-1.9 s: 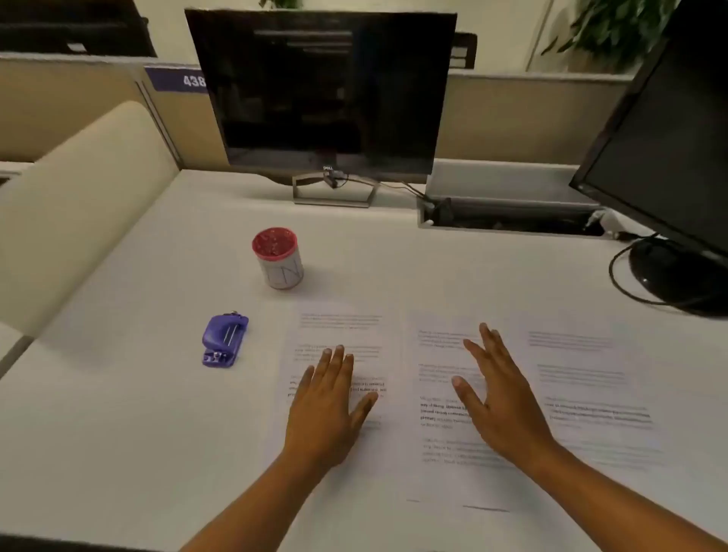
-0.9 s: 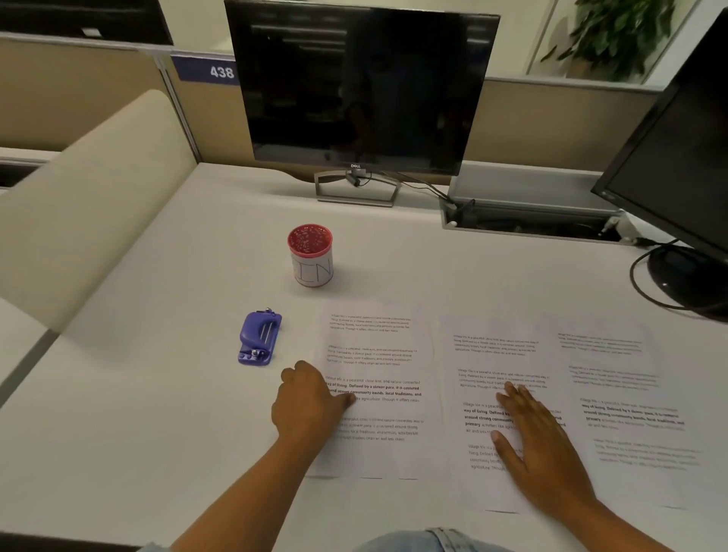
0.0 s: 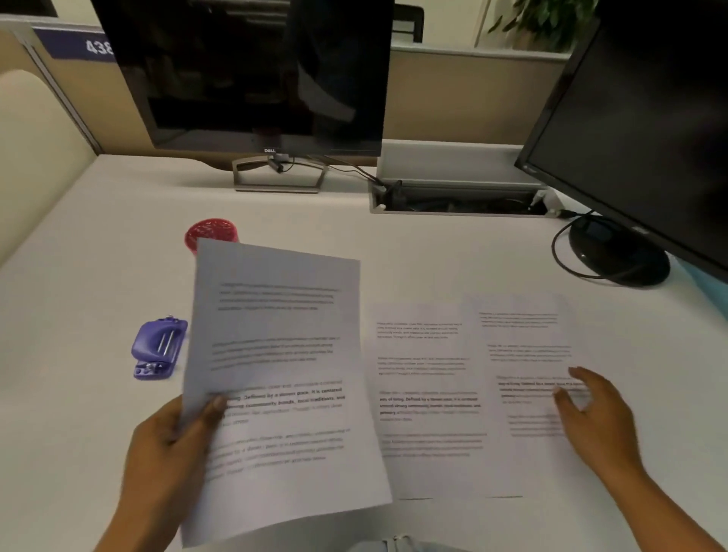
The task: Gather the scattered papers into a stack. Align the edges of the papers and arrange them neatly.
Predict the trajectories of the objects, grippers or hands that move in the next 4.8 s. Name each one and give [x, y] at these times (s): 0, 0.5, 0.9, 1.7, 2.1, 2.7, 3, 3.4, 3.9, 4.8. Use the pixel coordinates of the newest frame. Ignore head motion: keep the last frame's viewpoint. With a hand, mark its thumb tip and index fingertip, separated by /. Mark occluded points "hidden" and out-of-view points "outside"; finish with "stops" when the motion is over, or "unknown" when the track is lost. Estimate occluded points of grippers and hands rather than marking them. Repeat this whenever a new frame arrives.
printed paper sheet: [280, 387] [431, 385] [427, 391] [446, 396] [430, 392] [339, 389] [319, 393] [350, 481] [309, 269] hidden
printed paper sheet: [427, 396] [427, 396] [427, 396] [427, 396] [489, 453] [450, 511] [443, 506] [439, 495] hidden hidden
printed paper sheet: [535, 381] [548, 382] [573, 384] [607, 382] [622, 357] [432, 376] [405, 366] [391, 363] [413, 273] [401, 304]
left hand: [227, 399]/[231, 397] [383, 384]/[389, 391] [390, 386]/[371, 385] [422, 410]/[371, 391] [391, 393]/[393, 385] [361, 404]/[358, 395] [350, 391]/[351, 382] [307, 330]/[340, 337] [354, 304]/[348, 284] [354, 302]/[358, 279]
right hand: [557, 393]/[568, 372] [570, 399]/[616, 386] [591, 404]/[613, 392] [667, 385]/[664, 397] [700, 361]/[670, 357] [493, 374]/[486, 374] [465, 367]/[465, 368] [442, 373]/[437, 340] [452, 303]/[441, 281] [445, 309]/[441, 294]

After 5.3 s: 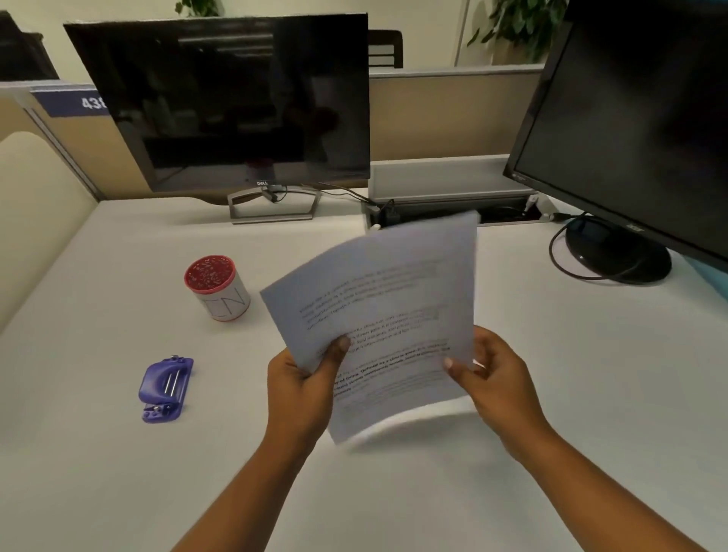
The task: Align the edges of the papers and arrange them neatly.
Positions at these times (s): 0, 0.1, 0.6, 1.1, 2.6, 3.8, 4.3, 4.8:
printed paper sheet: [381, 324] [367, 318] [402, 342] [394, 348] [390, 358] [400, 332] [396, 332] [357, 317]
left hand: [347, 334]/[346, 325] [337, 329]/[329, 315] [228, 320]/[265, 307] [310, 379]/[310, 361] [342, 389]/[319, 365] [337, 333]/[337, 304] [335, 342]/[335, 320] [326, 351]/[330, 330]
right hand: [444, 357]/[453, 326] [455, 366]/[476, 337] [491, 358]/[481, 337] [481, 357]/[475, 349] [447, 375]/[440, 348] [439, 338]/[444, 321] [436, 345]/[439, 324] [437, 401]/[439, 374]

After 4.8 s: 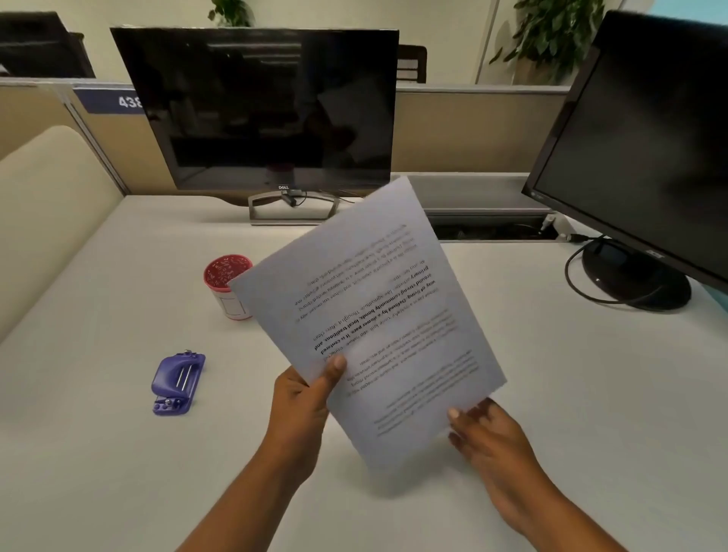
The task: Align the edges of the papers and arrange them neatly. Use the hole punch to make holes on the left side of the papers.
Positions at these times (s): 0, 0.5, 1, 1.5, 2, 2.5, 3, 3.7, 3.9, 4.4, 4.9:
printed paper sheet: [373, 324] [400, 355] [399, 338] [395, 359] [400, 374] [392, 371] [428, 398] [423, 414] [422, 416] [425, 415] [425, 401]
purple hole punch: [177, 381] [177, 381] [177, 381] [177, 381] [177, 381] [177, 381] [177, 381] [215, 385] [267, 394] [324, 408] [336, 411]
left hand: [342, 356]/[346, 336] [251, 331]/[304, 332] [315, 363]/[312, 334] [323, 377]/[321, 354] [325, 386]/[328, 370] [347, 409]/[343, 392] [252, 396]/[251, 394] [210, 385]/[204, 395] [261, 390]/[255, 408] [326, 403]/[314, 408] [340, 409]/[341, 399]
right hand: [447, 414]/[450, 388] [500, 389]/[487, 367] [503, 364]/[498, 345] [485, 379]/[483, 366] [480, 387]/[483, 373] [447, 412]/[436, 403] [467, 408]/[458, 398] [465, 413]/[456, 402] [466, 414]/[456, 404] [466, 413]/[457, 401] [471, 396]/[461, 384]

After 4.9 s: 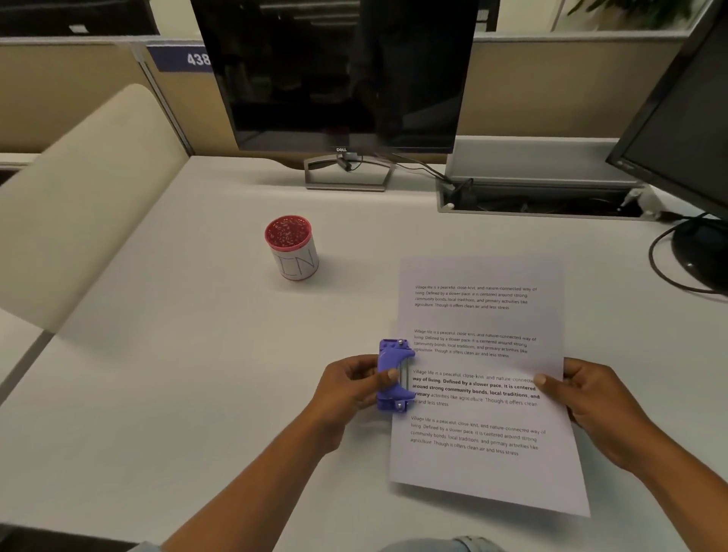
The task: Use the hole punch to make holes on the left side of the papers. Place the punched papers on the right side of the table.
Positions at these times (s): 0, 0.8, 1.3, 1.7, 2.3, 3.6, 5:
printed paper sheet: [482, 376] [475, 371] [476, 373] [477, 371] [475, 373] [515, 374] [501, 340]
purple hole punch: [395, 374] [393, 362] [395, 361] [397, 358] [396, 362] [307, 346] [249, 340]
left hand: [398, 373]/[396, 364] [395, 360]/[391, 350] [397, 359]/[394, 348] [400, 358]/[395, 346] [396, 361]/[392, 352] [294, 331]/[300, 340] [431, 318]/[436, 307]
right hand: [535, 376]/[524, 362] [527, 375]/[513, 365] [524, 376]/[513, 366] [526, 372]/[514, 362] [524, 371]/[512, 361] [568, 390]/[553, 376] [568, 370]/[561, 350]

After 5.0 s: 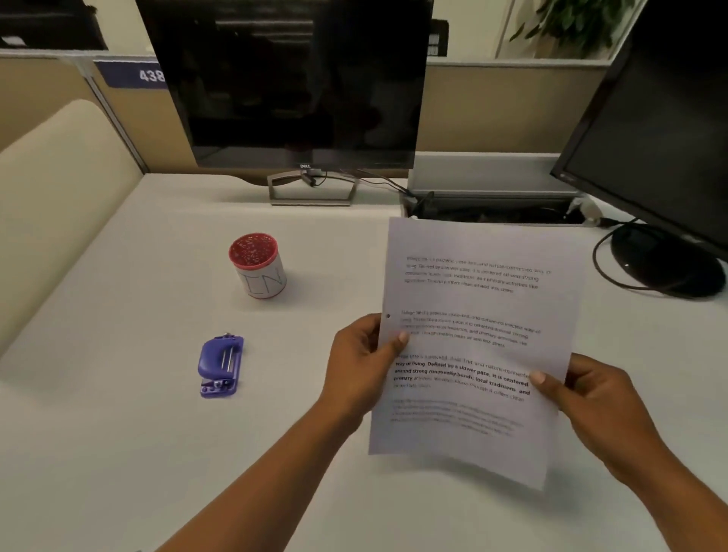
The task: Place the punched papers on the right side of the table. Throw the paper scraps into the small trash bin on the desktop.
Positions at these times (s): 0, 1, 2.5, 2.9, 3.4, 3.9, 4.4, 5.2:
printed paper sheet: [472, 347] [488, 313] [538, 304] [538, 302] [544, 289] stops
left hand: [406, 330]/[410, 318] [451, 335]/[468, 324] [516, 297]/[498, 287] [511, 301]/[500, 290] [456, 345]/[445, 320] [358, 381]/[329, 351] [357, 383]/[331, 354] [350, 358]/[342, 339]
right hand: [534, 371]/[527, 353] [562, 346]/[560, 343] [596, 305]/[598, 287] [592, 306]/[591, 289] [541, 335]/[538, 316] [462, 385]/[459, 364] [381, 356]/[377, 353] [378, 353]/[380, 358]

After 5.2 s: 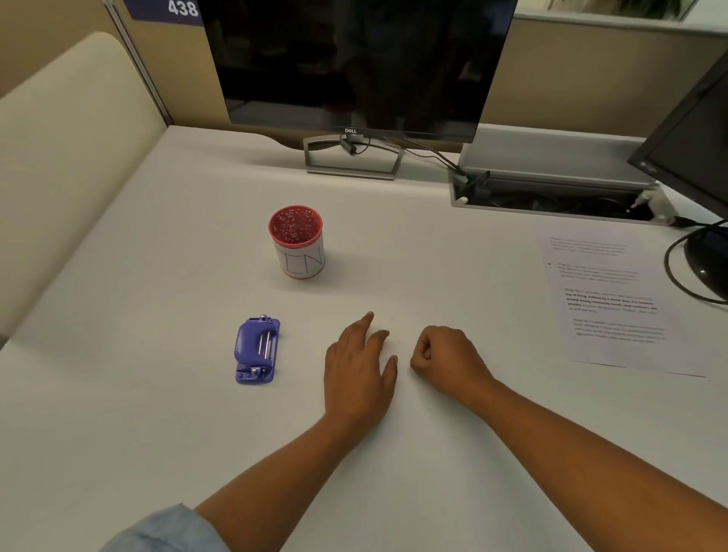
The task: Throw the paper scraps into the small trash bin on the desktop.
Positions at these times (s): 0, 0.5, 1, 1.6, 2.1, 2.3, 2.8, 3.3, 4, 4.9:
left hand: [393, 355]/[384, 331] [397, 332]/[393, 334] [389, 336]/[390, 330] [285, 213]/[282, 215] [282, 223]/[278, 214] [344, 312]/[333, 299] [356, 326]/[339, 315] stops
right hand: [422, 351]/[424, 356] [430, 356]/[426, 357] [427, 354]/[424, 356] [430, 341]/[428, 347] [414, 302]/[409, 308] [348, 229]/[345, 232] [311, 214]/[304, 209] [300, 216]/[296, 212] [370, 266]/[366, 266] [405, 312]/[403, 322]

